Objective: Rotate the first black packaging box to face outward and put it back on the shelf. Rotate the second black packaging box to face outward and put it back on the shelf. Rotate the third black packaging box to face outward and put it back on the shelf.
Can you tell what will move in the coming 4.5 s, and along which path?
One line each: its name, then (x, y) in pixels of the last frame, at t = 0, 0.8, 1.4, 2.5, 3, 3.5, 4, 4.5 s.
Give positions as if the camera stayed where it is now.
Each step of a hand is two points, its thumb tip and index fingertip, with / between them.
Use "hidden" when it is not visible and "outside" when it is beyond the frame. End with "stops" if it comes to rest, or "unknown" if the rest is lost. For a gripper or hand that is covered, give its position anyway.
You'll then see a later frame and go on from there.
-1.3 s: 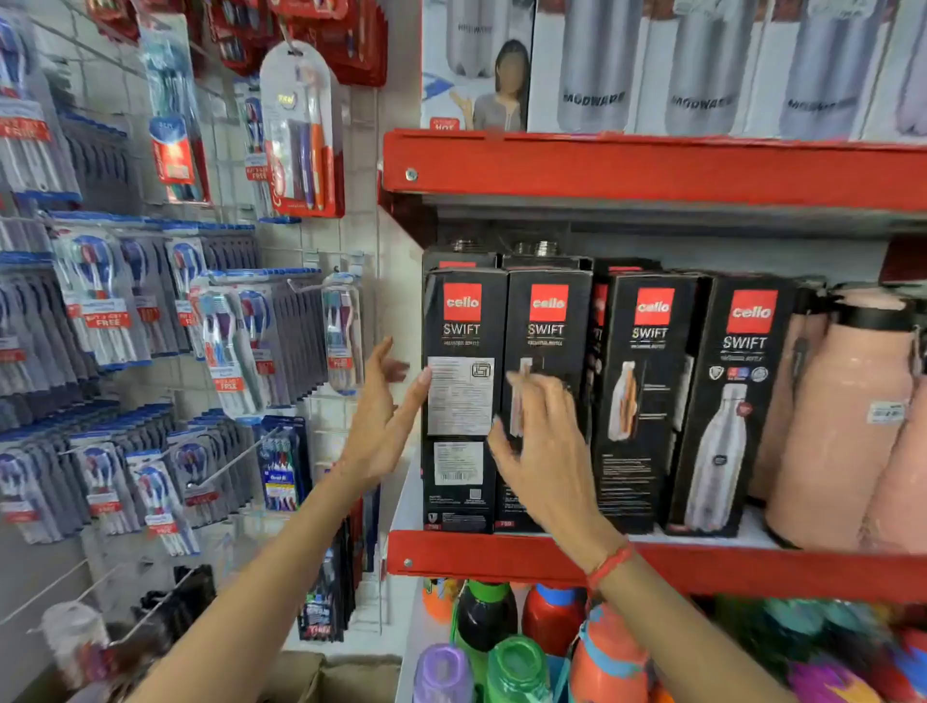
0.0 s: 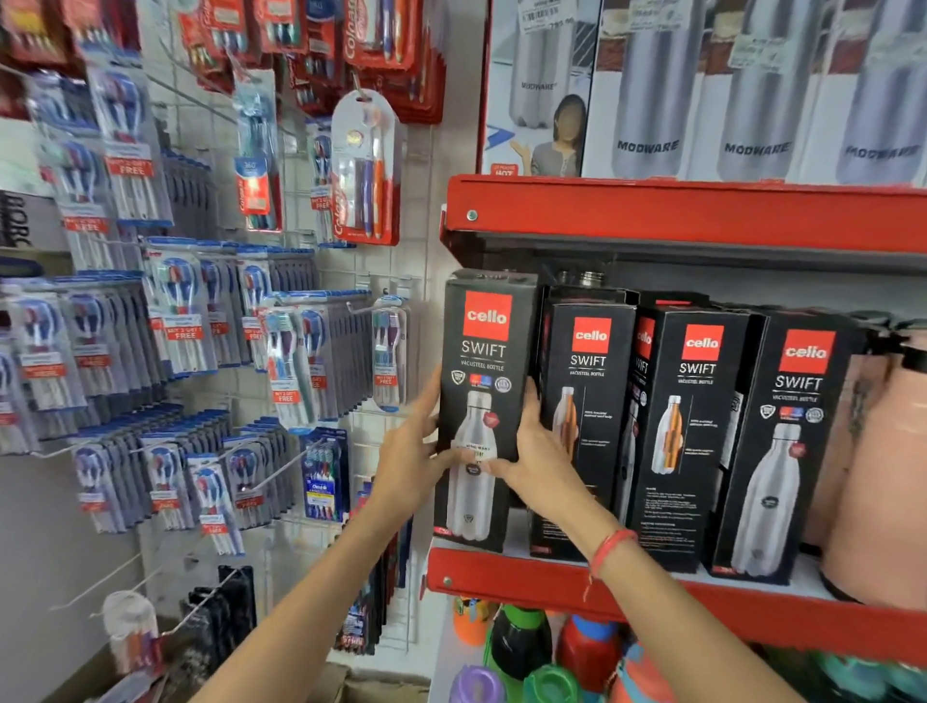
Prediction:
black Cello Swift bottle box: (582, 428) (585, 425) (609, 422) (579, 431) stops
black Cello Swift bottle box: (684, 438) (684, 438) (684, 438) (684, 438) (699, 441) (771, 456) (720, 408) (686, 437)
left hand: (466, 451)/(441, 363) (481, 462)/(449, 399) (562, 471)/(530, 392) (565, 454)/(538, 403) (575, 456)/(559, 402) (724, 488)/(645, 401) (703, 445)/(659, 379) (652, 449)/(623, 387)
right hand: (478, 462)/(527, 375) (531, 450)/(623, 403) (579, 480)/(699, 363) (599, 438)/(629, 362) (646, 439)/(747, 384) (784, 476)/(894, 349) (739, 433)/(771, 330) (701, 433)/(741, 352)

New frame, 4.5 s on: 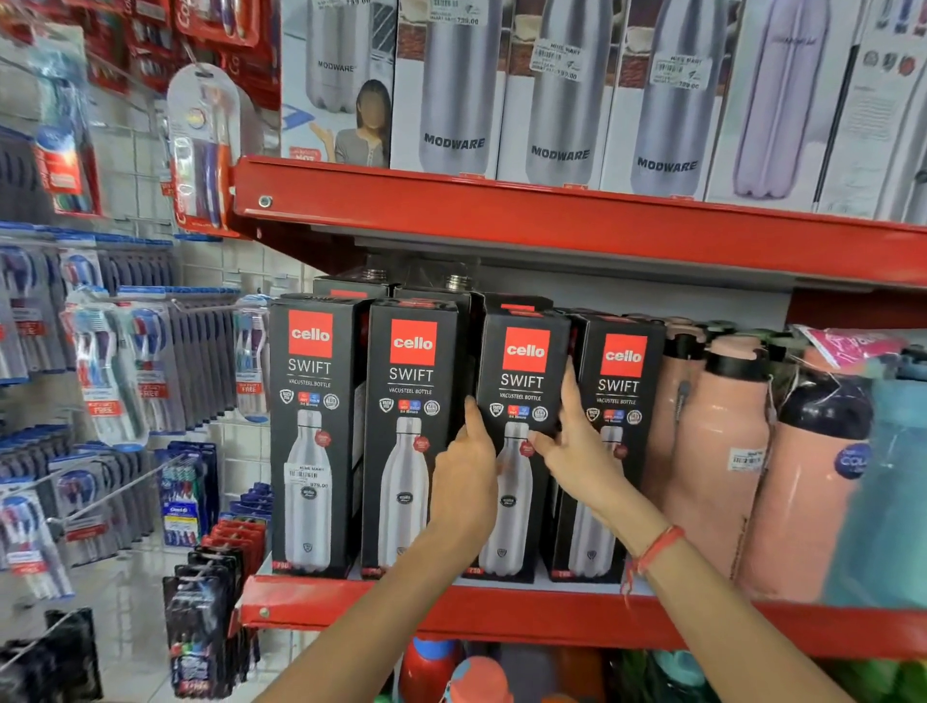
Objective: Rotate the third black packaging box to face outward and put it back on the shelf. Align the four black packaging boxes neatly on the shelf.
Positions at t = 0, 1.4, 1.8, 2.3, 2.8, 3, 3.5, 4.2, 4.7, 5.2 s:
left hand: (488, 455)/(461, 392) (231, 523)/(258, 481) (363, 539)/(363, 498) (379, 532)/(356, 506) (359, 551)/(347, 522) (351, 548)/(359, 519) (482, 520)/(479, 507) (452, 542)/(472, 606) (585, 539)/(565, 517) (565, 561)/(547, 534)
right hand: (531, 437)/(568, 356) (282, 565)/(351, 480) (417, 543)/(451, 502) (406, 551)/(446, 489) (405, 574)/(440, 502) (433, 571)/(453, 509) (519, 543)/(545, 515) (499, 563)/(534, 528) (615, 536)/(641, 511) (615, 564)/(609, 537)

